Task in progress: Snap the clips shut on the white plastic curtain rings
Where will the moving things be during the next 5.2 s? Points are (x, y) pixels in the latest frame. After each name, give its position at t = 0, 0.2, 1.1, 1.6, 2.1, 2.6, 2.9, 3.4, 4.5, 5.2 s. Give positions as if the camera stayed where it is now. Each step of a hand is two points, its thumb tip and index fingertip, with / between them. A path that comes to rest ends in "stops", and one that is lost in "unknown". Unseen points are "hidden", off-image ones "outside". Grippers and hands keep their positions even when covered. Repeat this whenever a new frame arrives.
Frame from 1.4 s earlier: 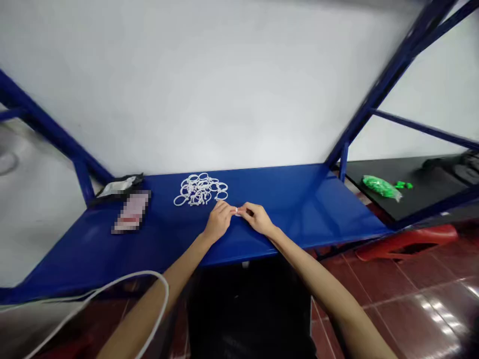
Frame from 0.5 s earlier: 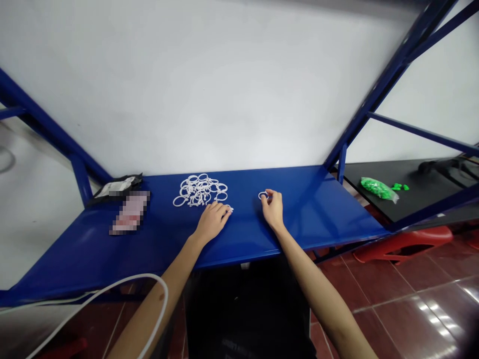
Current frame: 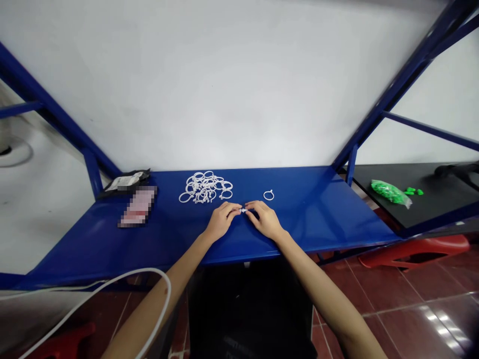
white plastic curtain ring: (269, 195) (269, 195) (269, 195) (276, 185) (284, 180) stops
white plastic curtain ring: (243, 210) (244, 211) (245, 216) (269, 196) stops
white plastic curtain ring: hidden hidden hidden hidden (230, 204) (238, 209) (240, 211) (240, 214) (275, 199) (275, 199)
white plastic curtain ring: hidden hidden hidden hidden (228, 197) (229, 199) (230, 200) (230, 200) (228, 201) (236, 205)
left hand: (238, 209)/(242, 210) (239, 210)/(242, 211) (241, 213)/(244, 216) (227, 203)/(229, 202) (231, 205)/(232, 209) (239, 208)/(238, 203) (237, 208)/(238, 204) (237, 209)/(238, 210) (229, 206)/(233, 201) (235, 211)/(237, 211)
right hand: (248, 212)/(245, 210) (246, 213)/(244, 211) (246, 215)/(242, 215) (267, 195)/(273, 187) (261, 200)/(261, 197) (240, 209)/(237, 207) (241, 208)/(239, 208) (241, 211)/(239, 213) (255, 206)/(254, 207) (244, 213)/(237, 206)

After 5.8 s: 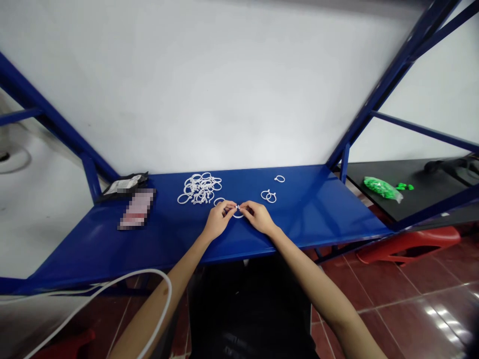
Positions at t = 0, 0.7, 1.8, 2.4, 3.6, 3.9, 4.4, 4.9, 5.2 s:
white plastic curtain ring: (238, 211) (239, 214) (256, 192) (255, 188) stops
white plastic curtain ring: (219, 202) (219, 202) (220, 203) (234, 205) (239, 215) (240, 215) (238, 215) (272, 191) (268, 192)
left hand: (235, 209)/(236, 206) (236, 211)/(237, 212) (221, 209)/(223, 203) (234, 210)/(237, 207) (237, 211)/(238, 213) (237, 212)/(240, 213) (237, 210)/(240, 207) (206, 201)/(205, 199) (216, 200)/(215, 197)
right hand: (240, 209)/(239, 209) (240, 210)/(239, 213) (262, 193)/(261, 196) (245, 210)/(243, 206) (242, 212)/(241, 214) (243, 212)/(239, 214) (241, 214)/(239, 212) (273, 190)/(273, 183) (254, 201)/(251, 197)

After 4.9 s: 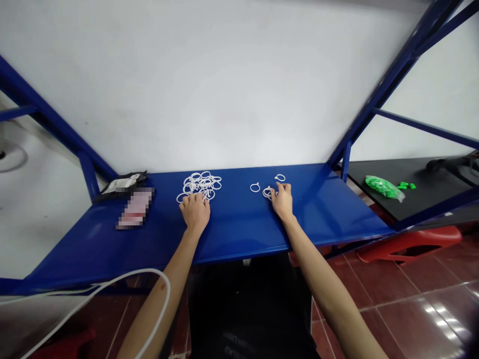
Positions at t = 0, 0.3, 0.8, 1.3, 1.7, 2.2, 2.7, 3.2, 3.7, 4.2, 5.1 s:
white plastic curtain ring: hidden hidden (235, 210) (238, 206) (237, 207) (239, 202) (249, 206) (243, 210) (240, 212) (239, 214) (272, 185)
white plastic curtain ring: hidden hidden (231, 208) (235, 207) (233, 208) (234, 207) (232, 206) (229, 205) (225, 204) stops
left hand: (205, 200)/(204, 198) (216, 199)/(215, 196) (234, 209)/(235, 203) (234, 212)/(236, 206) (234, 210)/(232, 207) (232, 208)/(232, 204) (233, 208)/(237, 201) (235, 210)/(236, 204) (235, 210)/(238, 207) (236, 212)/(241, 210) (227, 209)/(226, 203)
right hand: (273, 189)/(274, 182) (255, 200)/(251, 196) (239, 211)/(238, 211) (244, 207)/(242, 207) (239, 213)/(240, 214) (243, 207)/(243, 206) (246, 203)/(245, 206) (246, 205)/(245, 204) (241, 211)/(240, 210) (241, 214)/(238, 216) (270, 190)/(271, 188)

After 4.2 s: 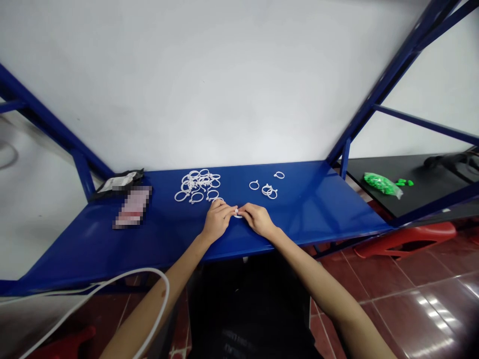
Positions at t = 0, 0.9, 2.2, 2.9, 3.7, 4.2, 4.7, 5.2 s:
white plastic curtain ring: (238, 212) (271, 182) stops
white plastic curtain ring: (221, 201) (222, 203) (235, 209) (236, 213) (263, 189) stops
white plastic curtain ring: (213, 194) (213, 194) (213, 194) (213, 194) (216, 197) (224, 202) (237, 209) (239, 209)
left hand: (235, 210)/(240, 208) (226, 207)/(225, 201) (233, 207)/(234, 205) (233, 209)/(235, 212) (220, 204)/(222, 202) (226, 208)/(231, 204) (234, 209)/(236, 206) (234, 208)/(236, 207)
right hand: (240, 212)/(237, 214) (269, 187)/(270, 186) (238, 207)/(239, 206) (238, 209)/(236, 211) (261, 191)/(261, 189) (245, 207)/(241, 203) (241, 213)/(239, 210) (242, 209)/(241, 208)

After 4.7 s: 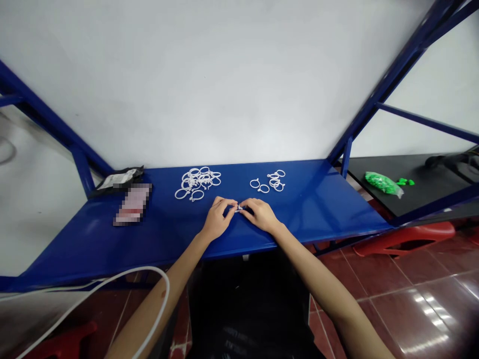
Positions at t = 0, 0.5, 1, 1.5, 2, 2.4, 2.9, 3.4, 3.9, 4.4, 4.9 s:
white plastic curtain ring: (238, 207) (240, 207) (241, 210) (242, 206) (260, 185) (260, 187) (260, 187) (260, 187) (260, 187) (260, 187) hidden
white plastic curtain ring: (197, 194) (197, 194) (197, 194) (197, 194) (198, 195) (224, 197) (242, 206) (240, 208) (240, 210) (240, 211) (262, 182)
left hand: (234, 207)/(236, 205) (234, 206)/(236, 205) (236, 208)/(240, 208) (238, 208)/(239, 205) (207, 199)/(203, 196) (222, 202)/(224, 202) (235, 211)/(241, 210) (237, 208)/(239, 204) (236, 208)/(239, 207) (236, 209)/(240, 209) (222, 189)/(223, 184)
right hand: (241, 211)/(240, 208) (243, 207)/(242, 206) (242, 209)/(241, 210) (244, 206)/(242, 206) (259, 189)/(256, 188) (252, 198)/(248, 193) (245, 203)/(244, 201) (244, 207)/(242, 206) (241, 208)/(240, 210) (241, 209)/(240, 212) (260, 184)/(258, 184)

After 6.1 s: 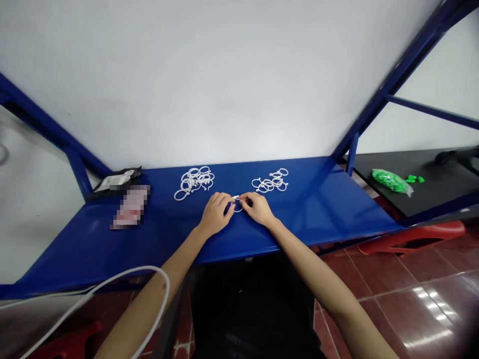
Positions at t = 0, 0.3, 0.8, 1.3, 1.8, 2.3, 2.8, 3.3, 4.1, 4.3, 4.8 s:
white plastic curtain ring: (237, 204) (240, 206) (239, 201) (237, 203) (238, 205) (238, 201) (267, 184) hidden hidden hidden hidden
white plastic curtain ring: (234, 198) (232, 196) (225, 195) (225, 195) (225, 195) (225, 195) (220, 195) (234, 206) (238, 204) (238, 205) (239, 209)
left hand: (233, 204)/(236, 203) (231, 201)/(232, 201) (233, 201)/(234, 200) (234, 202)/(236, 201) (235, 203)/(236, 203) (236, 204)/(239, 197) (222, 201)/(223, 200) (232, 209)/(234, 210) (233, 204)/(234, 203) (233, 204)/(235, 202) (236, 206)/(239, 205)
right hand: (241, 201)/(239, 200) (243, 201)/(239, 201) (243, 199)/(241, 197) (239, 202)/(238, 201) (239, 203)/(238, 205) (240, 202)/(240, 203) (265, 184)/(264, 181) (241, 207)/(233, 198) (240, 204)/(239, 200) (240, 205)/(239, 204) (241, 206)/(239, 209)

